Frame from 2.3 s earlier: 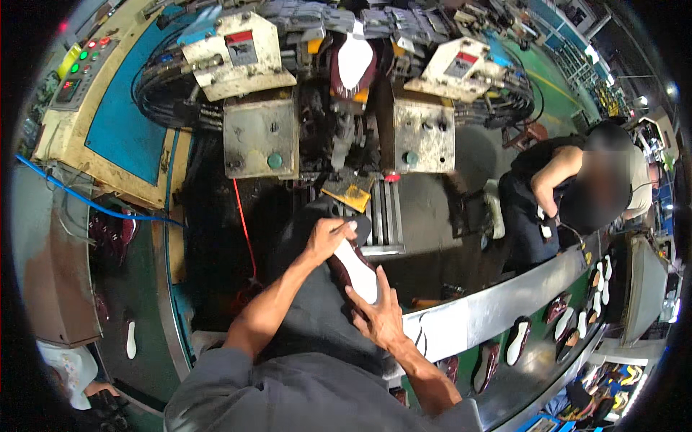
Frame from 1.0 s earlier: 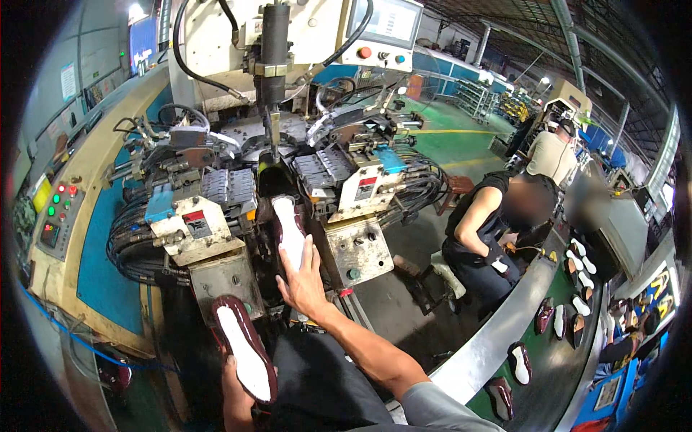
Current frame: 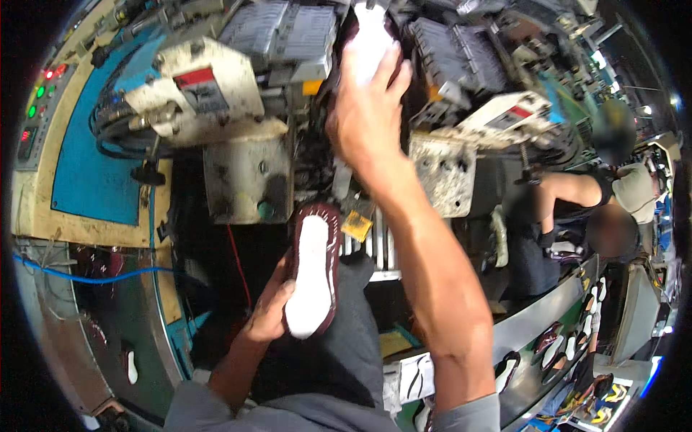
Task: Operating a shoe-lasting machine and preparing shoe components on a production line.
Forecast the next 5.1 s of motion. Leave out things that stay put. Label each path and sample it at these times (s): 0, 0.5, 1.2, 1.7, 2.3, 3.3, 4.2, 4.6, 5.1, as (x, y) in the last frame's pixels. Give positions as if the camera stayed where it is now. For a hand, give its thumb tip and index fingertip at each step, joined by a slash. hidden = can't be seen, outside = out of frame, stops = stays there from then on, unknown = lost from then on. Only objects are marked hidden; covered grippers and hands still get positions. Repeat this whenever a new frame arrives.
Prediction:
burgundy shoe with white insole: (313, 270) (313, 285) (343, 326) (333, 334) (329, 336) (329, 337) (127, 352) stops
burgundy shoe with white insole: (370, 49) (368, 162) stops
metal lasting pliers: (415, 379) (415, 379) (418, 371) (419, 366) (371, 327) (371, 325) hidden hidden hidden
left hand: (292, 283)/(301, 252) (287, 309)/(306, 267) (340, 375)/(328, 340) (338, 358)/(322, 324) (334, 361)/(317, 328) (322, 351)/(313, 321) (158, 403)/(139, 392) outside outside
right hand: (348, 95)/(356, 50) (339, 244)/(338, 197) (374, 342)/(379, 303) (411, 375)/(426, 370) (382, 338)/(387, 325) (385, 330)/(389, 321) (441, 302)/(448, 292) (363, 285)/(357, 270) (326, 302)/(322, 297)

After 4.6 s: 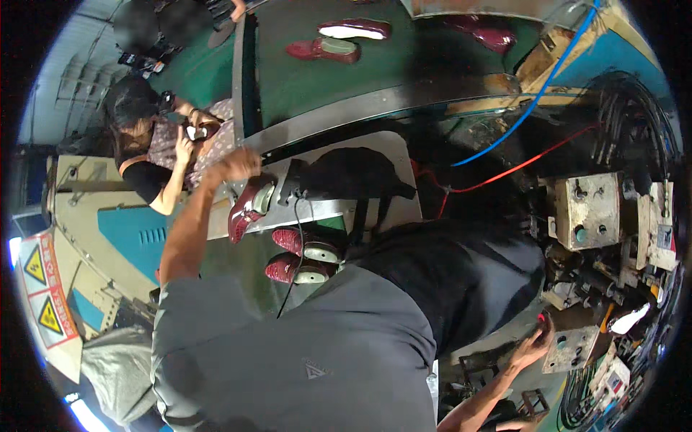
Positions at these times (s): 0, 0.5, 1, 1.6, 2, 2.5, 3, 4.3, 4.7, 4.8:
burgundy shoe with white insole: (628, 319) (628, 319) (628, 319) (628, 319) (628, 319) (628, 319) (628, 319) (601, 310) (606, 306) (606, 307)
burgundy shoe with white insole: (251, 207) (248, 217) (251, 199) (545, 334) (502, 349) (511, 338) (549, 380) (646, 306) stops
left hand: (248, 172)/(251, 168) (263, 212)/(257, 202) (254, 165)/(247, 152) (573, 284)/(585, 283) (525, 313)/(532, 317) (522, 302)/(522, 301) (619, 296)/(612, 293) (574, 300)/(593, 272) (571, 296)/(599, 270) (571, 297)/(599, 271)
right hand: (541, 321)/(546, 313) (521, 292)/(519, 286) (477, 262)/(486, 244) (499, 328)/(531, 323) (473, 333)/(480, 332) (451, 333)/(487, 327) (507, 369)/(530, 371) (628, 294)/(644, 299) (637, 295)/(651, 300) (638, 298)/(653, 302)

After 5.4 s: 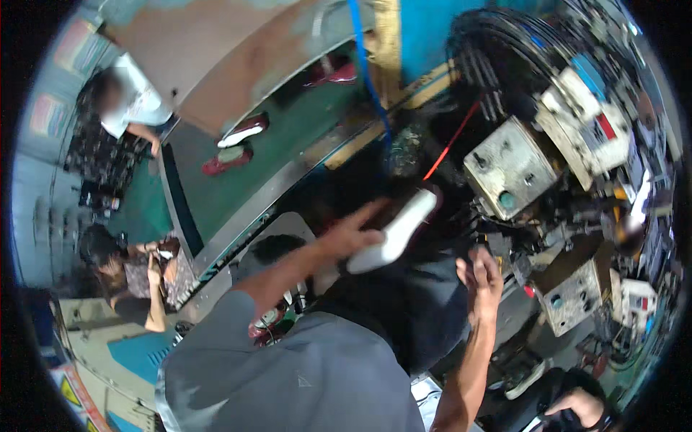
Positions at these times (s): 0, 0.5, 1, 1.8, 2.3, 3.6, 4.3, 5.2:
burgundy shoe with white insole: (396, 230) (244, 166) (233, 156) stops
burgundy shoe with white insole: (635, 211) (635, 211) (635, 211) (635, 211) (635, 211) (635, 211) (595, 241) (499, 259)
burgundy shoe with white insole: hidden hidden (268, 318) (236, 365) (376, 273) (472, 324) (562, 329) (605, 232)
left hand: (382, 240)/(384, 204) (232, 195)/(247, 176) (224, 291)/(223, 291) (231, 366)/(235, 359) (348, 263)/(402, 243) (471, 333)/(504, 310) (602, 231)/(601, 224) (468, 240)/(477, 237)
right hand: (480, 260)/(479, 249) (501, 311)/(500, 304) (496, 279)/(494, 274) (470, 271)/(466, 265) (372, 317)/(358, 291) (438, 338)/(478, 326) (515, 351)/(550, 335) (570, 248)/(592, 232)

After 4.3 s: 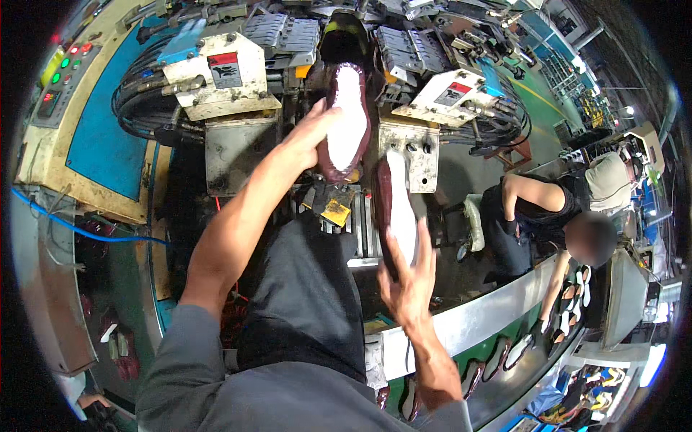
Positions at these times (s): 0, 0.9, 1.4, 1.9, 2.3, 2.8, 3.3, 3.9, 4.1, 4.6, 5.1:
burgundy shoe with white insole: (345, 121) (264, 246) (299, 214) (302, 211) (310, 263) (336, 320) (319, 316) (327, 318) (325, 319) (323, 321) (365, 329)
burgundy shoe with white insole: (396, 211) (344, 104) (342, 49) (336, 45) hidden hidden hidden hidden hidden hidden hidden
metal lasting pliers: (410, 345) (410, 345) (410, 345) (410, 345) (410, 345) (410, 345) (413, 340) (400, 297) (347, 288) (347, 280) (405, 336)
left hand: (342, 107)/(345, 101) (246, 252)/(260, 235) (286, 229)/(288, 218) (292, 224)/(291, 207) (311, 284)/(296, 238) (327, 329)/(313, 289) (322, 271)/(323, 260) (339, 309)/(323, 267) (337, 308)/(326, 274) (335, 310)/(325, 277) (345, 335)/(365, 298)
right hand: (385, 265)/(386, 230) (330, 153)/(330, 121) (331, 73)/(333, 50) (328, 62)/(328, 42) (331, 217)/(325, 198) (342, 292)/(350, 261) (405, 353)/(420, 345) (372, 311)/(387, 301) (363, 309)/(367, 302) (358, 301)/(362, 291) (395, 345)/(388, 346)

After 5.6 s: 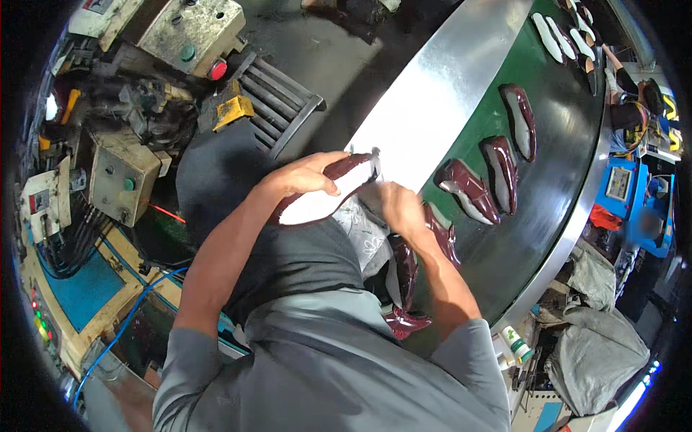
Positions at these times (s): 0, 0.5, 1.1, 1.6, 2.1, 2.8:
burgundy shoe with white insole: (324, 191) (323, 192) (319, 195) (322, 205) (291, 164) (234, 222)
metal lasting pliers: (377, 173) (404, 149) (394, 177) (366, 172) (374, 187) (374, 187)
left hand: (339, 199)/(356, 165) (334, 199)/(345, 159) (328, 194)/(338, 160) (332, 204)/(339, 166) (276, 184)/(226, 144) (177, 215)/(181, 187)
right hand: (385, 184)/(387, 192) (405, 159)/(387, 187) (381, 179)/(385, 166) (374, 195)/(379, 181) (297, 203)/(301, 172) (223, 238)/(215, 186)

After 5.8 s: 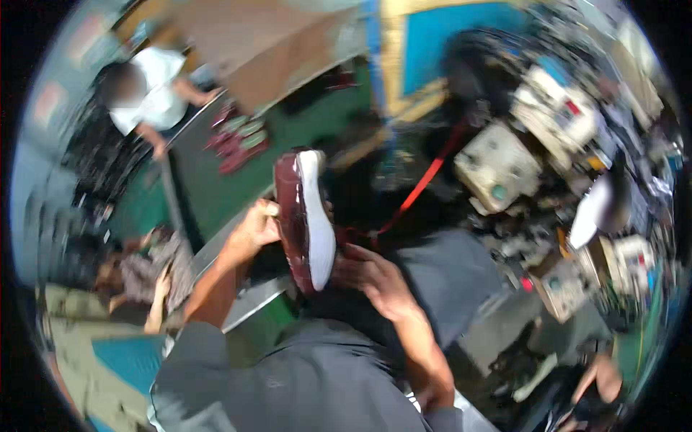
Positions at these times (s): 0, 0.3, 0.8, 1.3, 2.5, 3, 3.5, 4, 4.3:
burgundy shoe with white insole: (591, 213) (591, 213) (591, 213) (594, 221) (491, 242) (536, 227) (528, 232) (478, 297) (449, 309)
burgundy shoe with white insole: (306, 221) (469, 263) (469, 316) (546, 324) (594, 207) (612, 177) (611, 176) hidden hidden
left hand: (275, 215)/(311, 194) (469, 224)/(486, 201) (486, 283)/(486, 285) (574, 200)/(572, 202) (472, 218)/(476, 243) (517, 223)/(513, 222) (513, 239)/(510, 216) (457, 302)/(471, 271) (444, 306)/(449, 280)
right hand: (373, 271)/(369, 252) (444, 284)/(470, 267) (421, 337)/(452, 318) (497, 338)/(528, 325) (555, 218)/(582, 203) (586, 180)/(605, 167) (564, 191)/(593, 185) (495, 282)/(499, 271) (432, 385)/(442, 399)

